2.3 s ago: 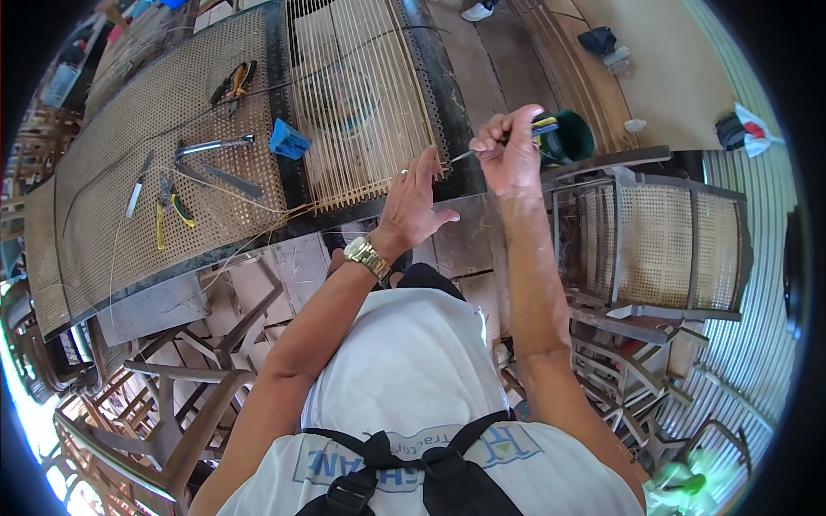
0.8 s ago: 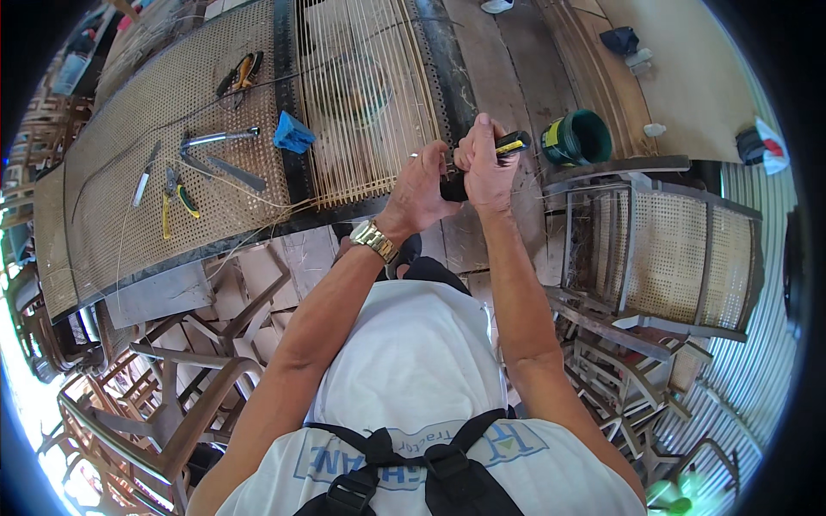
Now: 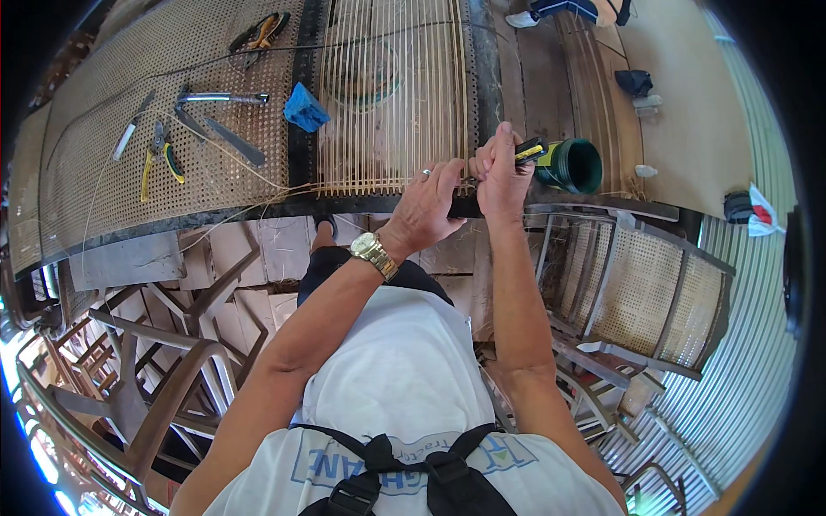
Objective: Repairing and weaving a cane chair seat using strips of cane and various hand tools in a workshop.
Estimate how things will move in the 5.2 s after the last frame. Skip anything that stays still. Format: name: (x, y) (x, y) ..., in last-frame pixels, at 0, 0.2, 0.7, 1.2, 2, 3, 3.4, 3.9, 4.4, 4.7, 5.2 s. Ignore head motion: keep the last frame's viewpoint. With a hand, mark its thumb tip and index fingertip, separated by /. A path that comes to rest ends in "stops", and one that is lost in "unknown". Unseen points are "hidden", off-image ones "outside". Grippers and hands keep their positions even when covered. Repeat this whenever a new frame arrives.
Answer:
yellow and black screwdriver: (520, 155) (524, 158) (521, 150) (506, 145) (503, 152) (449, 136) (394, 135) (361, 150) (382, 170) (373, 172) (375, 174)
left hand: (462, 220)/(463, 164) (460, 218)/(462, 165) (462, 218)/(462, 168) (448, 220)/(446, 168) (435, 222)/(426, 174) (321, 241)/(308, 227) (354, 231)/(343, 214) (382, 259)/(376, 241) (368, 234)/(357, 217) stops
right hand: (508, 124)/(503, 158) (510, 129)/(505, 161) (514, 128)/(508, 157) (501, 126)/(494, 158) (494, 128)/(492, 155) (471, 122)/(468, 152) (434, 118)/(426, 148) (403, 136)/(400, 162) (408, 166)/(407, 177) (403, 162)/(401, 172) (398, 162)/(400, 174)

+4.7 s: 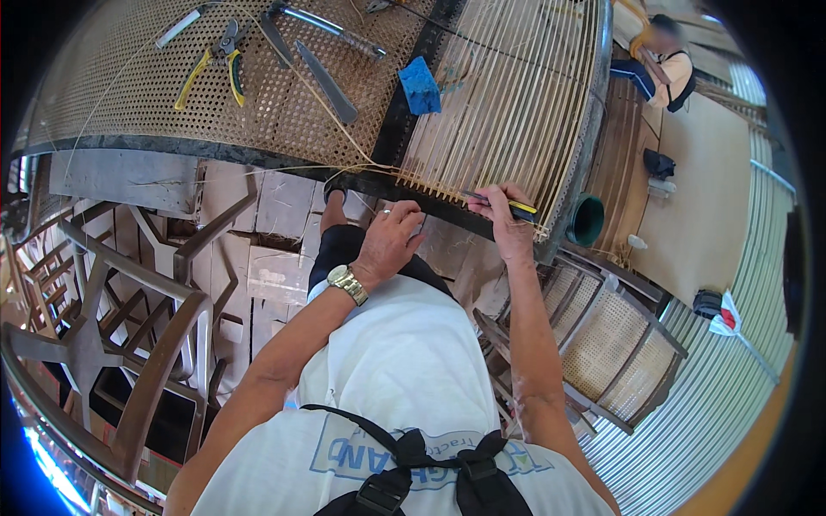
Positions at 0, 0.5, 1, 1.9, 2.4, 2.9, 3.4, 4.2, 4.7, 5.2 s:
yellow and black screwdriver: (508, 206) (503, 204) (532, 199) (548, 212) (519, 167) (269, 70) (285, 41) stops
long thin cane strip: (320, 103) (320, 103) (320, 103) (320, 103) (320, 103) (320, 103) (331, 109) (203, 205) (240, 30) outside
left hand: (422, 239)/(420, 221) (423, 238)/(419, 218) (423, 236)/(421, 216) (424, 236)/(420, 216) (408, 228)/(401, 207) (359, 186)/(348, 170) (322, 87)/(337, 95) unknown
right hand: (493, 186)/(483, 193) (484, 183)/(478, 193) (515, 182)/(512, 191) (531, 190)/(526, 201) (495, 160)/(497, 167) (290, 80)/(307, 60) (436, 192)/(429, 207) (398, 180)/(394, 184) (401, 174)/(397, 174) (407, 176)/(402, 174)

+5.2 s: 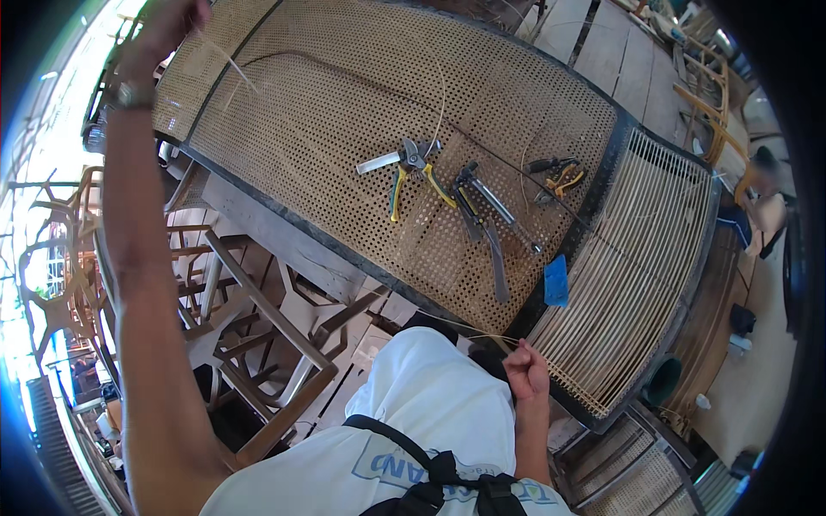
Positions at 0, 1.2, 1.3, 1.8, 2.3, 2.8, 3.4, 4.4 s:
yellow-handled pruning shears: (414, 170) (321, 91) (286, 89) (309, 109) (323, 108) stops
long thin cane strip: (432, 155) (412, 281) (444, 302) (576, 395) (670, 461) (563, 398) (557, 354) (549, 358)
left hand: outside/(195, 0) (329, 101)/(334, 106) (296, 87)/(307, 94) (312, 117)/(299, 116) (651, 457)/(650, 429) (315, 164)/(324, 195) (509, 327)/(496, 316) (518, 320)/(533, 291)
right hand: (526, 342)/(523, 339) (548, 368)/(538, 366) (550, 371)/(539, 370) (629, 455)/(626, 457) (668, 471)/(669, 469) (660, 465)/(660, 467) (591, 369)/(590, 368) (586, 382)/(588, 379)

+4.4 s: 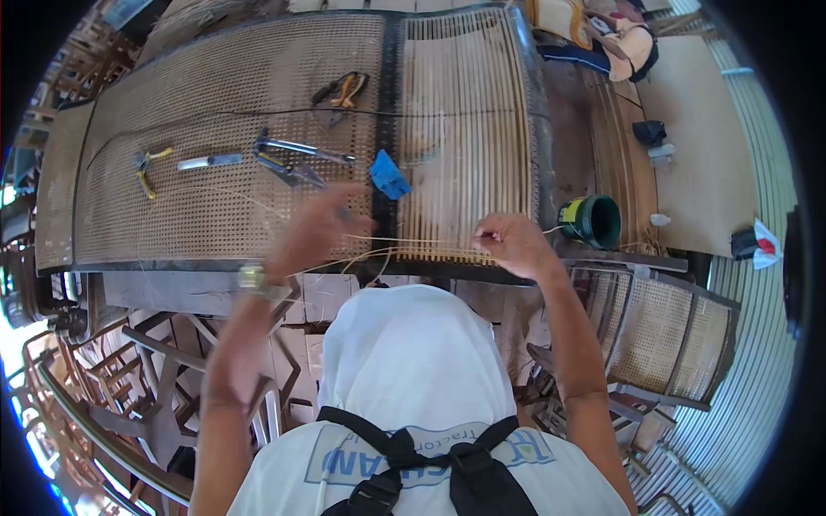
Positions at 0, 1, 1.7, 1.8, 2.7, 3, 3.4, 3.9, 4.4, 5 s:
blue sponge: (388, 175) (388, 175) (388, 175) (388, 175) (388, 175) (388, 175) (388, 175) (386, 173) (288, 98) (239, 83)
long thin cane strip: (413, 240) (437, 231) (449, 236) (457, 243) (427, 231) (416, 224) (418, 217) (466, 286) (458, 285) (448, 299)
left hand: (360, 226)/(361, 195) (343, 268)/(346, 268) (386, 285)/(384, 277) (391, 287)/(389, 281) (424, 224)/(429, 220) (407, 216)/(405, 220) (408, 209)/(407, 204) (396, 203)/(400, 174) (293, 118)/(288, 94) (352, 110)/(356, 97)
right hand: (480, 242)/(481, 239) (523, 204)/(532, 210) (526, 163)/(520, 168) (511, 162)/(505, 165) (433, 213)/(432, 196) (426, 224)/(428, 213) (425, 227)/(423, 231) (486, 231)/(483, 230) (469, 242)/(465, 241) (471, 251)/(470, 248)

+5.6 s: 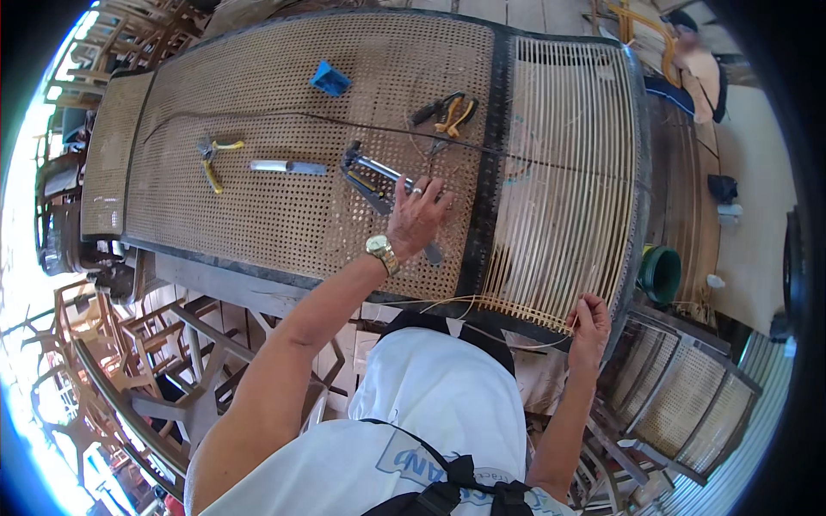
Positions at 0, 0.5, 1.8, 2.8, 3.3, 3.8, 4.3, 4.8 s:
long thin cane strip: (549, 343) (551, 348) (638, 369) (639, 356) (474, 278) (453, 258) stops
long dark weaving rod: (387, 129) (427, 135) (452, 188) (457, 250) (458, 251) (455, 253) (454, 253) (456, 260)
left hand: (448, 213)/(448, 196) (438, 146)/(432, 132) (358, 178)/(353, 181) (435, 254)/(431, 249) (440, 249)/(435, 246) (436, 250)/(433, 246) (437, 255)/(436, 249) (437, 251)/(440, 245)
right hand: (582, 300)/(580, 298) (590, 305)/(590, 302) (681, 342)/(681, 340) (668, 317)/(668, 314) (483, 282)/(481, 284) (462, 263)/(462, 266) stops

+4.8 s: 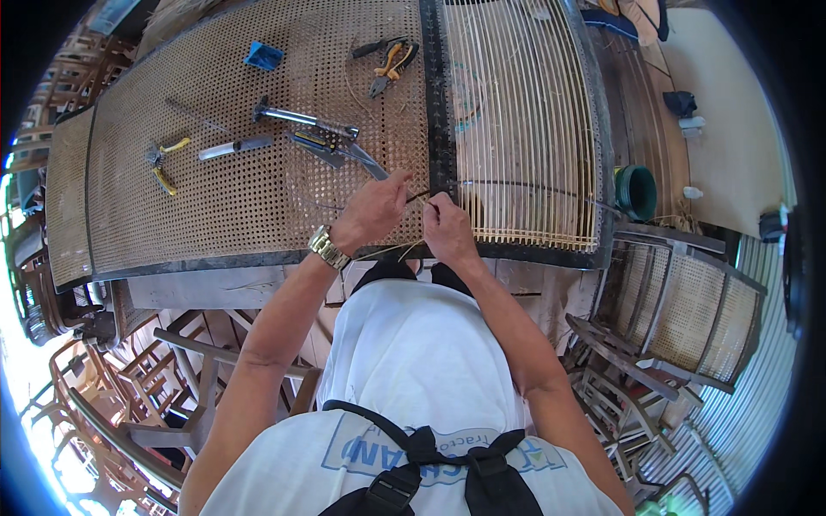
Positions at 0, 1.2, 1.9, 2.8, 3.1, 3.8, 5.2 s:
long thin cane strip: (423, 200) (419, 236) (454, 206) (584, 229) (653, 246) (555, 212) (532, 214)
long dark weaving rod: (423, 192) (479, 192) (484, 199) (549, 207) (574, 214) (519, 203) (426, 144)
left hand: (403, 191)/(405, 187) (413, 198)/(406, 197) (381, 213)/(380, 202) (360, 152)/(352, 142) (660, 266)/(660, 234) (647, 320)/(668, 296) (128, 131)/(126, 127)
right hand: (427, 203)/(429, 205) (637, 217)/(643, 223) (612, 217)/(617, 219) (671, 244)/(672, 247) (694, 263)/(692, 264) (681, 235)/(681, 236) (625, 176)/(632, 164)

